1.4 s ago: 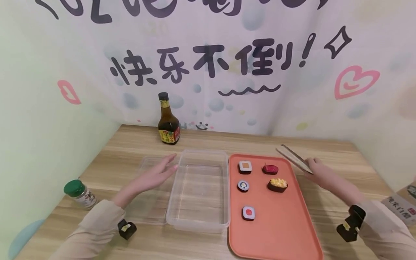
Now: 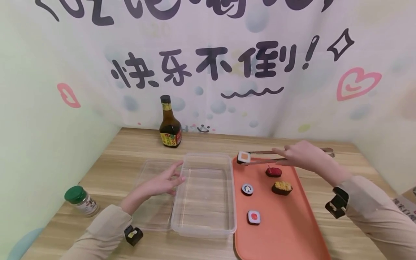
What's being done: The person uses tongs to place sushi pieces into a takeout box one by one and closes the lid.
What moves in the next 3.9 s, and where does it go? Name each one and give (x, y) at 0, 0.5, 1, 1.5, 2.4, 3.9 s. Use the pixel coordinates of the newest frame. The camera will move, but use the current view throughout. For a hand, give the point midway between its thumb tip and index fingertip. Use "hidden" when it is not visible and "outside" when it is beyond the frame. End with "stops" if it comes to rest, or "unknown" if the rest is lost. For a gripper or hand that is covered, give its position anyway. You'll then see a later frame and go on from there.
metal tongs: (287, 155) (272, 144) (233, 164) (248, 156) (320, 171) (240, 157)
square sushi roll with orange center: (244, 157) (224, 144) (197, 174) stops
red-topped gunkan sushi: (274, 171) (274, 171) (274, 171) (274, 171) (274, 171) (215, 174)
right hand: (273, 159) (256, 146) (223, 168) (235, 159) (310, 174) (240, 165)

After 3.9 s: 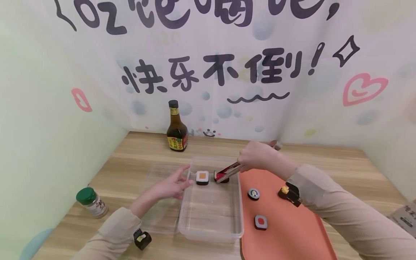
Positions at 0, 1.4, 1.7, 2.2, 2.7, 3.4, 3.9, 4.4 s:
metal tongs: (247, 160) (304, 189) (303, 188) (304, 188) (299, 168) (237, 179) (254, 173) (313, 173)
small round sushi roll: (254, 194) (254, 194) (255, 194) (256, 191) (246, 168) (200, 195) stops
right hand: (247, 168) (294, 190) (292, 191) (294, 189) (286, 171) (234, 184) (244, 176) (300, 177)

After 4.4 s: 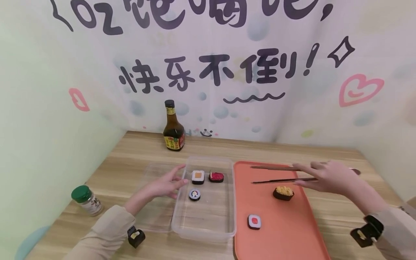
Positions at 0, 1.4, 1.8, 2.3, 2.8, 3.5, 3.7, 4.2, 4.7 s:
metal tongs: (306, 173) (307, 163) (270, 159) (250, 172) (259, 170) (301, 206) (300, 206) (301, 195) (291, 173)
yellow-topped gunkan sushi: (283, 193) (257, 160) (224, 163) (215, 186) stops
square sushi roll with red center: (254, 222) (254, 222) (254, 222) (254, 222) (254, 222) (254, 222) (254, 220) (253, 202) (240, 172)
right hand: (294, 177) (298, 161) (260, 162) (245, 178) (248, 175) (297, 206) (297, 209) (295, 197) (284, 176)

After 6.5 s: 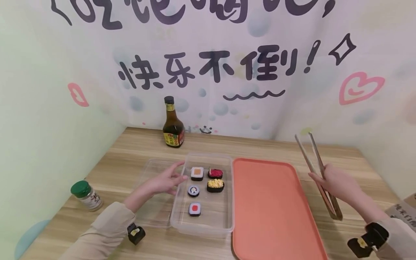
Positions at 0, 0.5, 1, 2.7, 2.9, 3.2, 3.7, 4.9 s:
metal tongs: (320, 177) (332, 200) (313, 199) stops
clear plastic lid: (155, 192) (155, 192) (155, 192) (139, 186) (147, 160) (179, 153) (207, 131) (207, 184)
left hand: (184, 169) (185, 169) (183, 167) (133, 163) (132, 148) (155, 143) (185, 140) (186, 164)
right hand: (314, 179) (323, 199) (314, 187) (158, 159) (171, 146) (205, 142) (231, 140) (230, 169)

